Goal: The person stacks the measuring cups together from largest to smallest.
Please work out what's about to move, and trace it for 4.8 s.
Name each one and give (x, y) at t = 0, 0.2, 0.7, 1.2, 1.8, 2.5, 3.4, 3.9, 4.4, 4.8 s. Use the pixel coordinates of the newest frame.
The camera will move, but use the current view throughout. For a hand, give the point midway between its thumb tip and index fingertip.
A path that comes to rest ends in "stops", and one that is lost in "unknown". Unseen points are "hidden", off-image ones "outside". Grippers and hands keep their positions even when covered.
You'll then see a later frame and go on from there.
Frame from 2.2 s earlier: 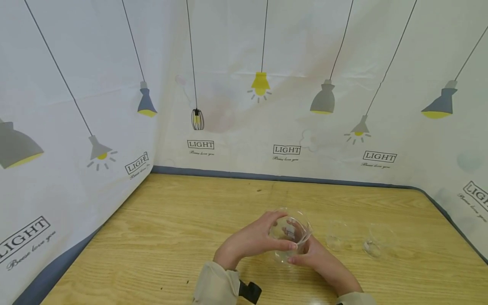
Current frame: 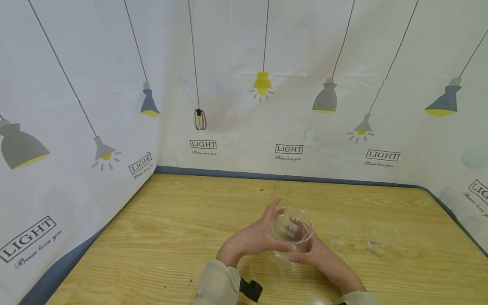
left hand: (285, 216) (284, 218) (284, 223) (279, 220) (285, 225) stops
right hand: (289, 231) (290, 231) (289, 231) (290, 231) (289, 230) (297, 226) (310, 217) (324, 211) (331, 208) (348, 204)

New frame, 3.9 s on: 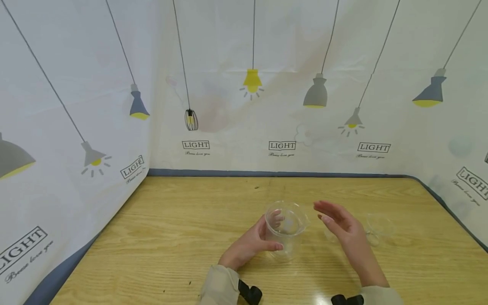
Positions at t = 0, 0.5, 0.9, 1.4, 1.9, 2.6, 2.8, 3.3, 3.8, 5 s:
right hand: (318, 206) (325, 203) (341, 198) (338, 204) (333, 208) (331, 210) (332, 209) (332, 209) (333, 211) (328, 213)

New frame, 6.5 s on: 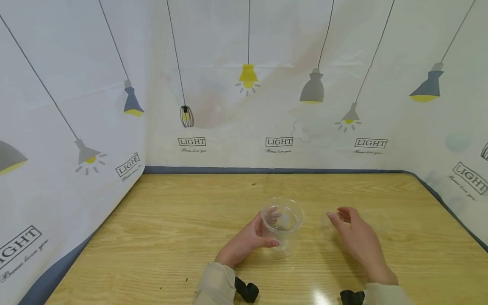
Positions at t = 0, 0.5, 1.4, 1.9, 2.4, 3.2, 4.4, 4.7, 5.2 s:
right hand: (330, 208) (326, 210) (335, 206) (349, 198) (369, 197) (361, 205) (357, 206) (356, 207) (363, 206)

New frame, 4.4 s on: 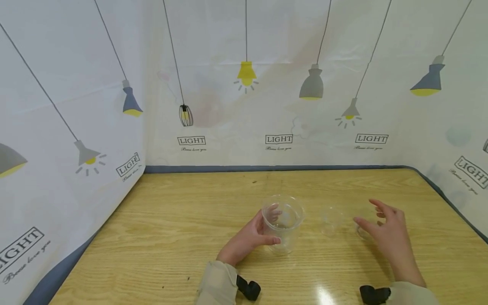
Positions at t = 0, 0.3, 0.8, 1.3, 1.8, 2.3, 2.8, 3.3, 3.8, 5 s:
right hand: (358, 203) (357, 203) (363, 203) (362, 204) (362, 205) (360, 206) (365, 207) stops

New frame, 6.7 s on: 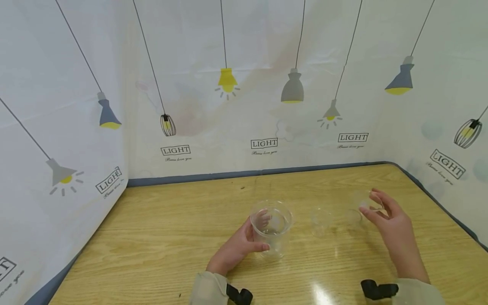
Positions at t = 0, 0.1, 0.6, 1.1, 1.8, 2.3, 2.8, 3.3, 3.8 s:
medium clear measuring cup: (362, 208) (363, 207) (361, 203) (352, 199) (342, 194) (332, 195) (316, 197) (302, 199) (292, 203)
right hand: (362, 195) (362, 194) (359, 190) (347, 189) (340, 186) (328, 187) (312, 190) (298, 194) (289, 198)

